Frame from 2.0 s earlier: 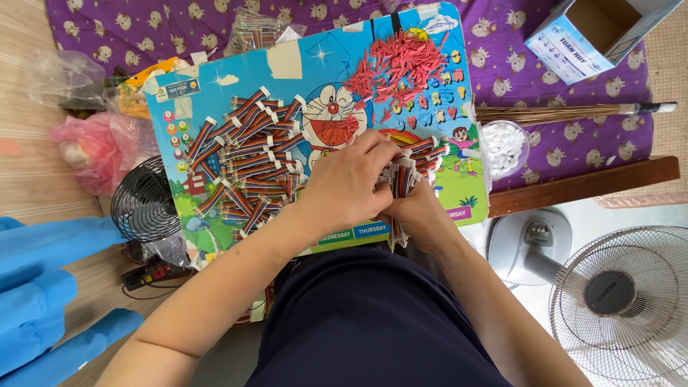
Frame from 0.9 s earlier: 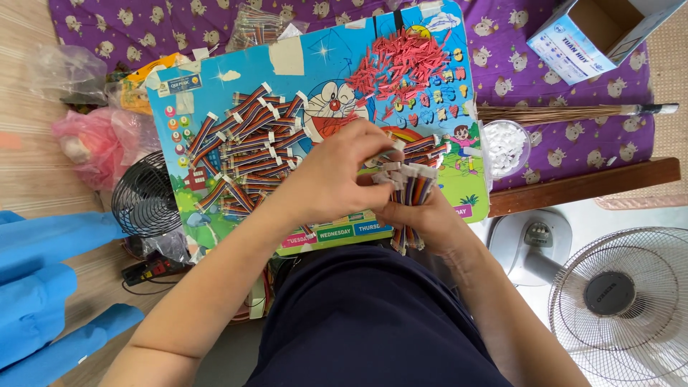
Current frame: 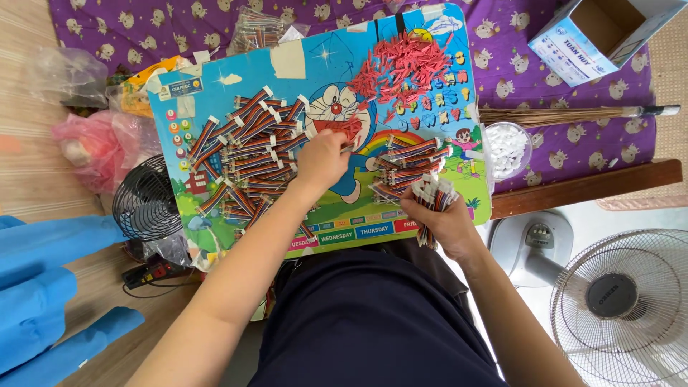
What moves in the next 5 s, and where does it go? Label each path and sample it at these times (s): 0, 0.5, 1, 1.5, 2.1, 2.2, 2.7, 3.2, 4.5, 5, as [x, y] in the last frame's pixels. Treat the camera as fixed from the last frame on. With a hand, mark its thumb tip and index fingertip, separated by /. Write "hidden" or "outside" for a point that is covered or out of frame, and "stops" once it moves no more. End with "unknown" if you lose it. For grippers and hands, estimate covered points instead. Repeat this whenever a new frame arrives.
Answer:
bundle of ribbon cables: [431, 204] [413, 196] [399, 188] [394, 197] [396, 207] [396, 204] [405, 201] [407, 198] [417, 205] [410, 211]
ribbon cable with white connector: [346, 146] [352, 160] [362, 182] [352, 192] [342, 201] [341, 198] [339, 196] [352, 193] [313, 199] [322, 184]
left hand: [350, 156]/[347, 149] [357, 144]/[352, 136] [370, 188]/[381, 181] [363, 200]/[369, 188] [360, 207]/[366, 193] [361, 207]/[369, 192] [360, 200]/[371, 184] [357, 193]/[373, 178] [326, 208]/[313, 202] [336, 192]/[331, 185]
right hand: [398, 204]/[401, 196] [387, 191]/[391, 192] [372, 186]/[377, 181] [365, 201]/[369, 192] [364, 200]/[365, 205] [364, 197]/[365, 203] [368, 193]/[370, 203] [372, 193]/[374, 203] [399, 191]/[390, 201] [383, 209]/[373, 216]

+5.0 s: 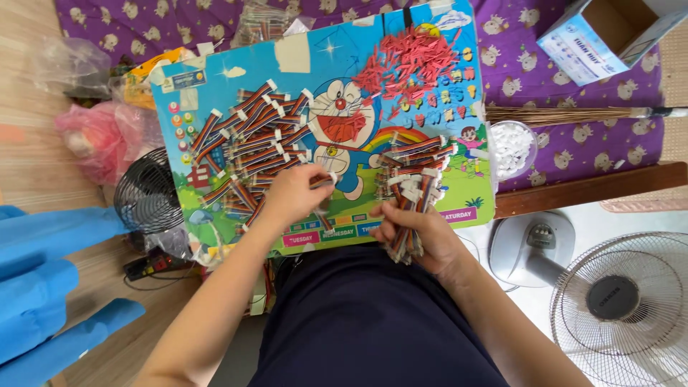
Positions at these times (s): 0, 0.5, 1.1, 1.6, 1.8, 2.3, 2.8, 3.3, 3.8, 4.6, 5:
bundle of ribbon cables: [410, 210] [427, 194] [415, 194] [401, 179] [401, 180] [396, 186] [404, 187] [403, 190] [425, 195] [409, 194] [414, 181]
ribbon cable with white connector: [321, 181] [311, 136] [350, 130] [347, 159] [348, 176] [346, 182] [351, 188] [355, 194] [323, 197] [342, 129] [352, 128]
ribbon cable with white connector: hidden [370, 198] [362, 209] [365, 182] hidden hidden hidden hidden hidden hidden hidden
ribbon cable with white connector: hidden hidden hidden hidden hidden hidden hidden hidden hidden [351, 216] [362, 204]
left hand: [336, 189]/[331, 182] [325, 148]/[323, 138] [348, 141]/[342, 136] [362, 174]/[361, 163] [360, 185]/[369, 172] [367, 189]/[370, 175] [356, 187]/[373, 177] [363, 199]/[371, 180] [325, 208]/[331, 204] [356, 145]/[344, 143] [361, 140]/[352, 138]
right hand: [383, 207]/[373, 213] [394, 189]/[394, 186] [380, 199]/[380, 202] [367, 178]/[368, 167] [366, 183]/[370, 164] [364, 181]/[369, 185] [370, 187]/[373, 189] [364, 194]/[369, 195] [399, 193]/[394, 195] [376, 200]/[379, 192] [382, 178]/[389, 177]

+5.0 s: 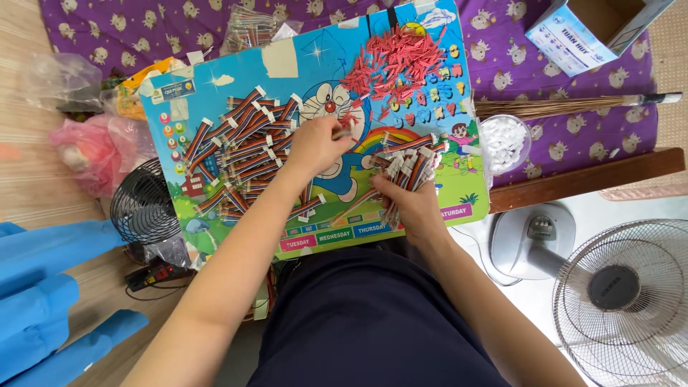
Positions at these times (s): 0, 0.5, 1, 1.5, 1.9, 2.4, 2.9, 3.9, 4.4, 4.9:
bundle of ribbon cables: [404, 181] [386, 189] [389, 204] [388, 205] [394, 209] [378, 221] [383, 226] [402, 202] [416, 217] [399, 196]
ribbon cable with white connector: [342, 130] [338, 156] [340, 169] [341, 196] [342, 202] [340, 207] [346, 213] [357, 207] [380, 165] [329, 164]
ribbon cable with white connector: [354, 205] [339, 213] [341, 230] [347, 232] hidden hidden hidden hidden hidden hidden
left hand: [352, 142]/[343, 139] [364, 168]/[365, 159] [363, 182]/[364, 169] [363, 200]/[364, 180] [353, 203]/[363, 187] [351, 209]/[361, 192] [348, 214]/[361, 194] [373, 217]/[369, 208] [394, 172]/[392, 170] [350, 176]/[343, 163]
right hand: [373, 179]/[380, 177] [360, 172]/[364, 167] [359, 190]/[364, 183] [361, 195]/[368, 185] [361, 200]/[368, 183] [350, 205]/[356, 202] [357, 217]/[361, 214] [383, 185]/[381, 186] [414, 194]/[405, 202] [406, 208]/[393, 219]

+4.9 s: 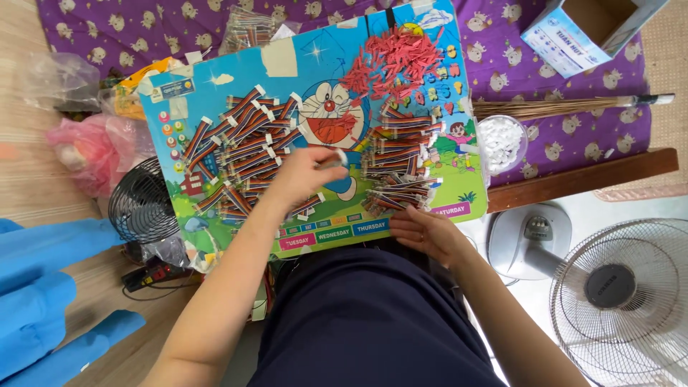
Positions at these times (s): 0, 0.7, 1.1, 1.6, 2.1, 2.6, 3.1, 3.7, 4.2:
ribbon cable with white connector: [331, 160] [276, 163] [290, 168] [309, 165] [334, 160] [328, 169] [327, 187] [335, 194] [305, 178]
ribbon cable with white connector: hidden hidden [318, 174] [335, 192] [347, 194] [339, 206] hidden hidden [320, 195]
left hand: [352, 172]/[345, 160] [283, 167]/[281, 160] [291, 177]/[294, 169] [351, 139]/[353, 136] [339, 167]/[345, 162] [349, 181]/[347, 162] [342, 190]/[350, 179] [338, 193]/[347, 173] [316, 180]/[320, 165]
right hand: [407, 205]/[394, 216] [344, 199]/[338, 196] [314, 176]/[310, 157] [360, 182]/[352, 178] [355, 166]/[347, 174] [355, 176]/[349, 173] [351, 182]/[348, 182] [348, 189]/[343, 181] [342, 175]/[339, 178]

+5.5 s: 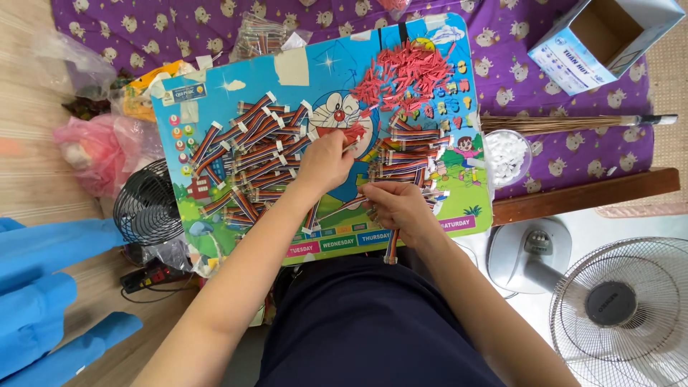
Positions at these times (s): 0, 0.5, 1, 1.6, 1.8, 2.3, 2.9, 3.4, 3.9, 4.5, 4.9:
ribbon cable with white connector: [350, 144] [344, 185] [341, 195] [343, 197] [349, 202] [331, 190] [305, 177] [305, 134] [348, 120] [361, 147] [351, 172]
ribbon cable with white connector: [392, 242] [390, 243] [404, 252] [407, 249] [406, 251] [397, 245] [376, 257] [398, 249] hidden hidden hidden
ribbon cable with white connector: [344, 207] hidden hidden hidden hidden [374, 225] [361, 263] hidden hidden hidden hidden
ribbon cable with white connector: hidden hidden hidden hidden hidden hidden [325, 203] [355, 205] [352, 211] [363, 176] hidden
left hand: [353, 153]/[347, 149] [362, 194]/[367, 174] [356, 198]/[363, 186] [348, 192]/[358, 183] [352, 199]/[361, 185] [353, 203]/[352, 189] [328, 186]/[320, 189] [326, 147]/[315, 150] [346, 129]/[341, 123] [372, 150]/[380, 149] [364, 183]/[371, 168]
right hand: [365, 188]/[360, 187] [368, 181]/[363, 182] [363, 193]/[357, 192] [368, 197]/[362, 192] [359, 199]/[352, 190] [390, 191]/[378, 193] [349, 223]/[338, 216] [376, 207]/[374, 203] [378, 200]/[374, 194] [379, 157]/[368, 165] [370, 174]/[371, 176]

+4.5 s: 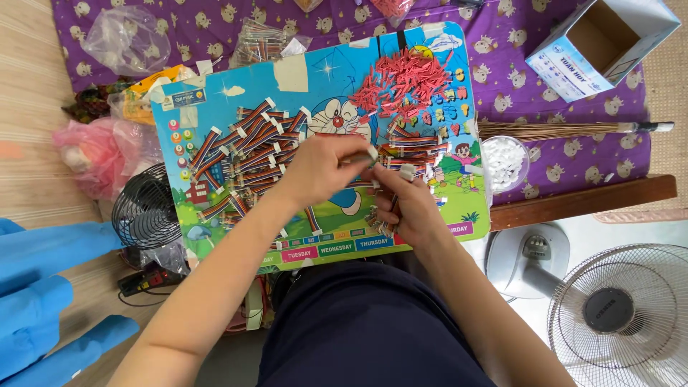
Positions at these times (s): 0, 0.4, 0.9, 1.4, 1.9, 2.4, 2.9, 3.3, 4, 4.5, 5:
ribbon cable with white connector: [358, 157] [348, 182] [345, 197] [348, 204] [350, 210] [313, 205] [331, 178] [341, 173] [359, 164] [345, 198] [345, 203]
ribbon cable with white connector: [312, 218] hidden hidden hidden hidden hidden [347, 208] [350, 218] hidden hidden hidden
left hand: [369, 160]/[377, 159] [361, 193]/[368, 178] [363, 206]/[368, 192] [349, 205]/[362, 189] [355, 209]/[361, 194] [310, 211]/[312, 204] [346, 192]/[341, 179] [344, 146]/[344, 143] [370, 176]/[366, 168] [358, 212]/[362, 197] [368, 212]/[370, 199]
right hand: [376, 166]/[366, 174] [367, 183]/[368, 186] [368, 199]/[364, 201] [372, 205]/[369, 200] [353, 207]/[350, 207] [357, 224]/[363, 225] [371, 213]/[368, 206] [374, 205]/[374, 205] [374, 177]/[375, 180] [370, 204]/[374, 186] [366, 203]/[362, 201]

